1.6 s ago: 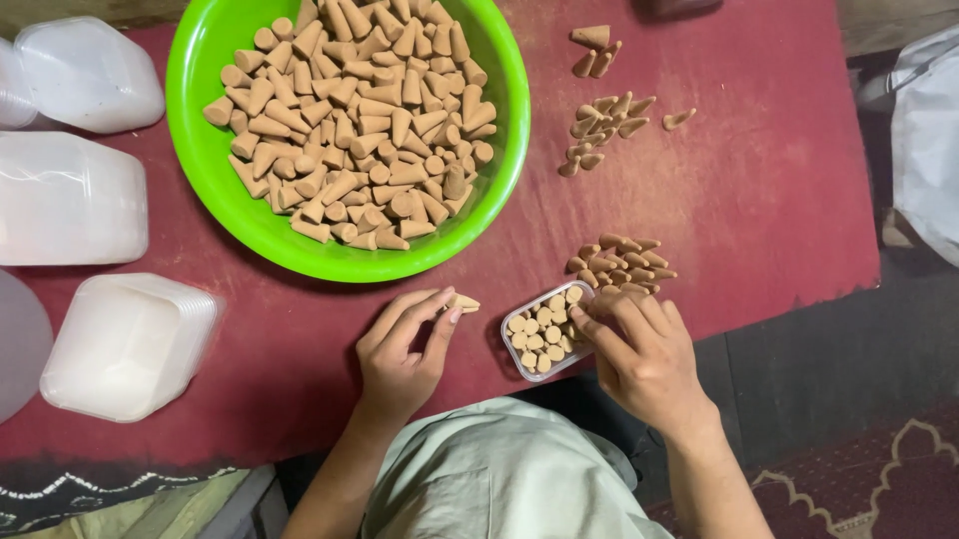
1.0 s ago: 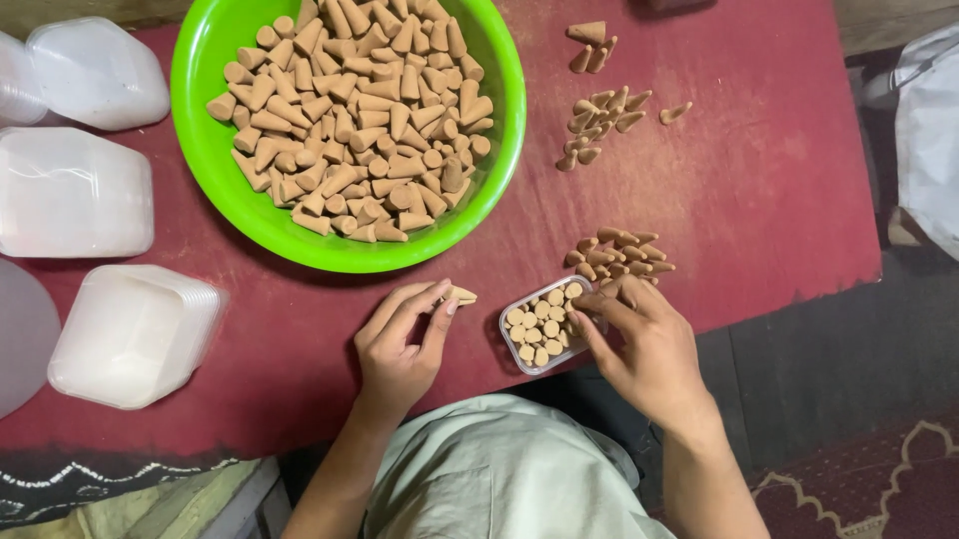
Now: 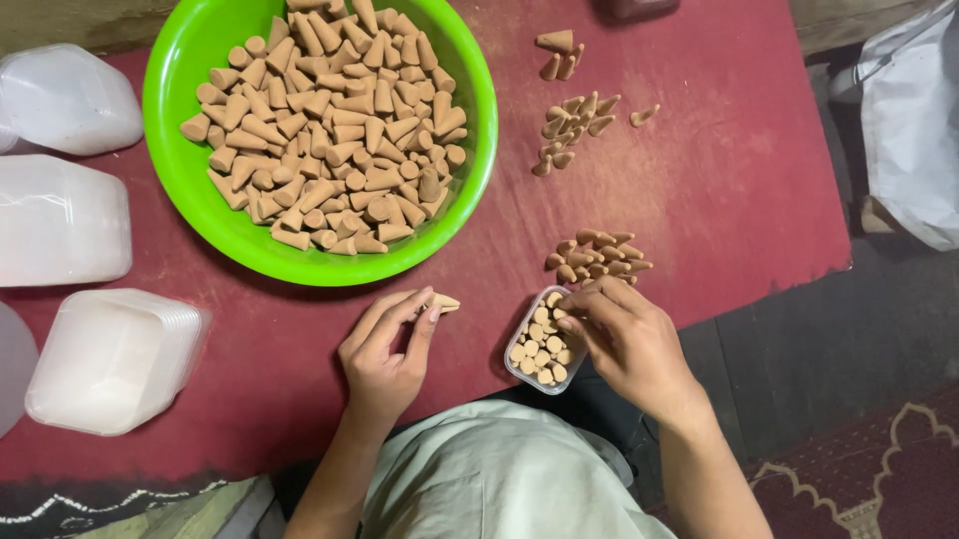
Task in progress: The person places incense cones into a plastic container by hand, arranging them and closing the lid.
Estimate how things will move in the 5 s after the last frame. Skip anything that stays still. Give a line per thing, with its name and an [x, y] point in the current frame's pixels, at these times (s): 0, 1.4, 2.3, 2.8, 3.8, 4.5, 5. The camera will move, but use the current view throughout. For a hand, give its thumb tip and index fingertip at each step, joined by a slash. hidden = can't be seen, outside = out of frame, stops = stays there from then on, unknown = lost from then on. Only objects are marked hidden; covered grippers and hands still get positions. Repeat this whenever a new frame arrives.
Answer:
small clear plastic container of incense cones: [547, 340] [554, 346] [573, 345] [559, 337] [557, 337] [582, 336] [573, 337]
tan incense cone: [444, 302] [449, 306] [457, 305] [500, 321] [537, 314] [569, 346] [565, 347]
left hand: [439, 303]/[436, 287] [437, 310]/[437, 291] [442, 308]/[441, 293] [484, 327]/[484, 311] [532, 321]/[535, 305] [559, 354]/[564, 339] [562, 365]/[557, 337]
right hand: [559, 318]/[559, 309] [566, 330]/[569, 323] [572, 372]/[595, 315] [550, 378]/[586, 317] [548, 381]/[553, 321] [578, 373]/[591, 349] [586, 371]/[583, 350]

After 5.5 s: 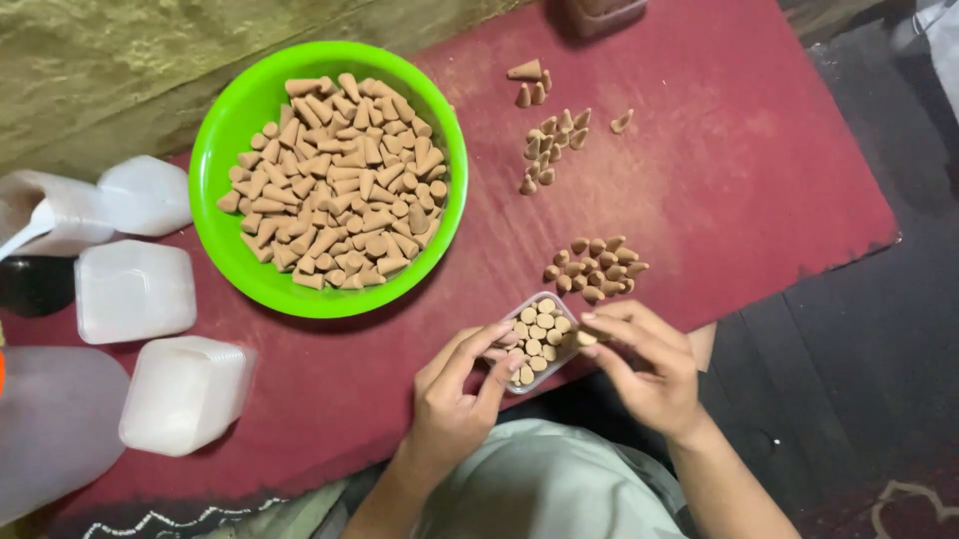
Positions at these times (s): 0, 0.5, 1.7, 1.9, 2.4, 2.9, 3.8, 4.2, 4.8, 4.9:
small clear plastic container of incense cones: [536, 341] [530, 338] [516, 341] [521, 340] [518, 338] stops
tan incense cone: [586, 338] [548, 342] [537, 341] [528, 344] [532, 342] [530, 342] [525, 339] [524, 339] hidden hidden
left hand: [514, 356]/[509, 329] [548, 384]/[529, 345] [513, 360]/[506, 344] [518, 352]/[516, 338] [515, 349]/[521, 338] [507, 346]/[510, 341] stops
right hand: [583, 347]/[584, 320] [562, 357]/[563, 344] [604, 360]/[553, 341] [544, 361]/[532, 338] [545, 343]/[530, 336] [529, 349]/[534, 333] [541, 338]/[523, 333] [538, 342]/[522, 331] [562, 336]/[534, 337] [563, 336]/[533, 333]

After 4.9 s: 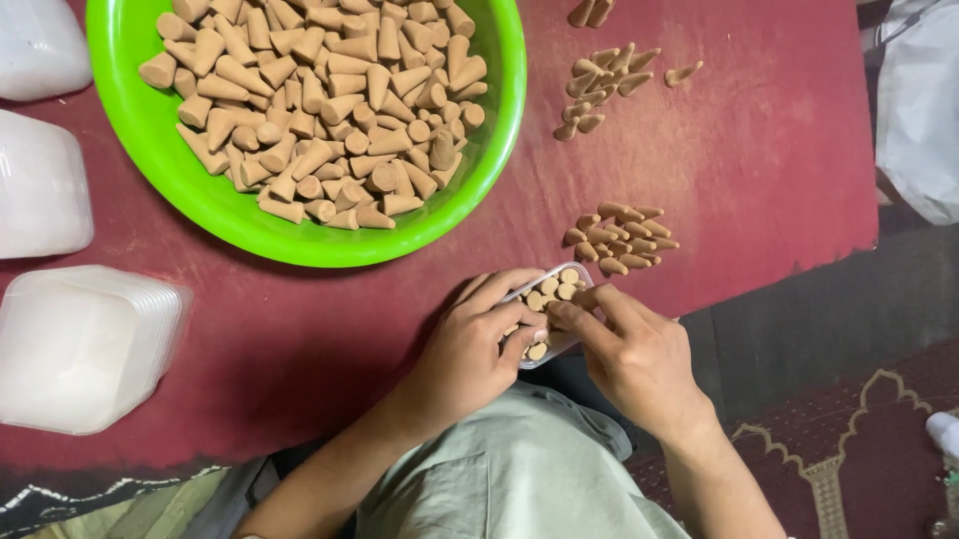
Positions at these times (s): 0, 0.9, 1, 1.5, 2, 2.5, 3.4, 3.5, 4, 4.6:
small clear plastic container of incense cones: [547, 313] [556, 325] [559, 327] [563, 333] [538, 382] outside [567, 470] [565, 441] [530, 319] [510, 314]
left hand: [542, 326]/[540, 322] [553, 339]/[554, 326] [553, 342]/[552, 326] [563, 363]/[564, 317] [548, 428]/[515, 340] outside/[570, 503] [532, 470]/[544, 517] [526, 444]/[537, 488] [517, 364]/[530, 342] [521, 351]/[525, 297]
right hand: [594, 318]/[564, 312] [585, 326]/[569, 333] [590, 326]/[569, 320] [589, 353]/[583, 319] [633, 380]/[619, 366] outside/[673, 526] [576, 456]/[604, 459] [573, 425]/[597, 429] [552, 331]/[549, 336] [522, 328]/[531, 308]

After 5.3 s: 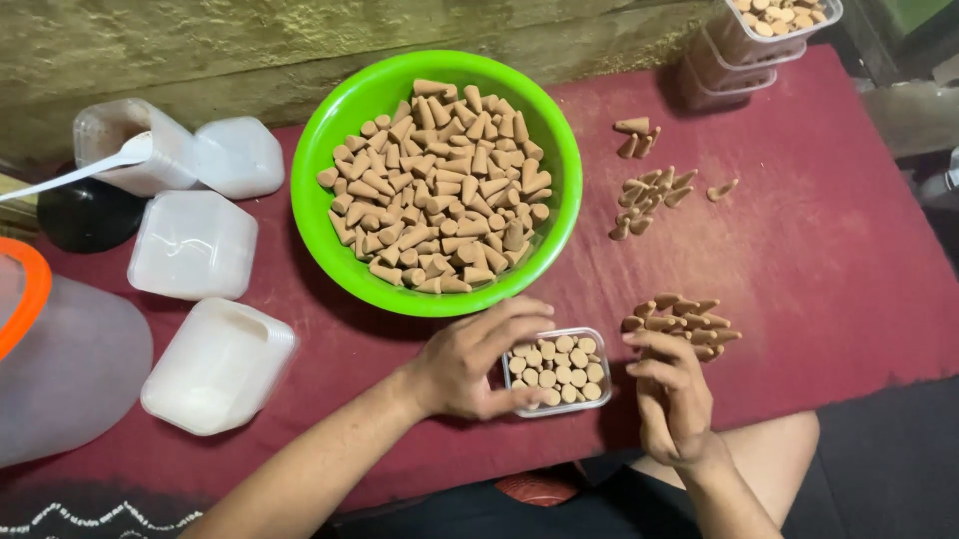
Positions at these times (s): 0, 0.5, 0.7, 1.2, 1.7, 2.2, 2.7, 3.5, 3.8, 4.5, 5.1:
left hand: [547, 408]/[549, 336] [539, 401]/[528, 346] [541, 418]/[532, 343] [551, 415]/[546, 351] [554, 404]/[554, 348] [557, 414]/[545, 343] [548, 398]/[544, 337] [536, 409]/[527, 335] [535, 415]/[524, 333] [531, 420]/[535, 321] [529, 409]/[522, 356]
right hand: [650, 377]/[638, 373] [635, 360]/[618, 349] [610, 349]/[602, 327] [589, 365]/[592, 342] [596, 368]/[609, 354] [588, 372]/[601, 359] [584, 364]/[603, 357] [547, 335]/[544, 344] [552, 340]/[542, 347] [536, 426]/[538, 339] [542, 411]/[552, 339]

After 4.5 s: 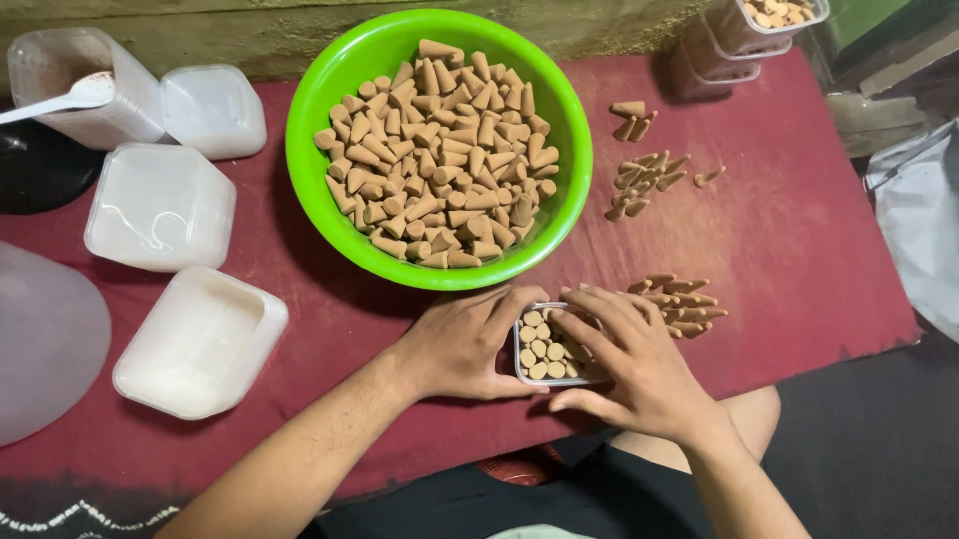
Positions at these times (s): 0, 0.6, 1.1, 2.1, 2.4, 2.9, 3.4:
small clear plastic container of incense cones: [559, 346] [561, 347] [575, 353] [578, 349] [582, 354] [616, 391] [748, 406]
left hand: [542, 395]/[550, 296] [539, 384]/[535, 332] [556, 383]/[567, 357] [569, 385]/[570, 374] [575, 390]/[587, 338] [608, 425]/[598, 338] [694, 418]/[711, 369]
right hand: [550, 400]/[554, 314] [553, 385]/[567, 314] [558, 382]/[570, 350] [571, 383]/[587, 363] [582, 385]/[593, 363] [609, 445]/[639, 368] [752, 443]/[786, 382]

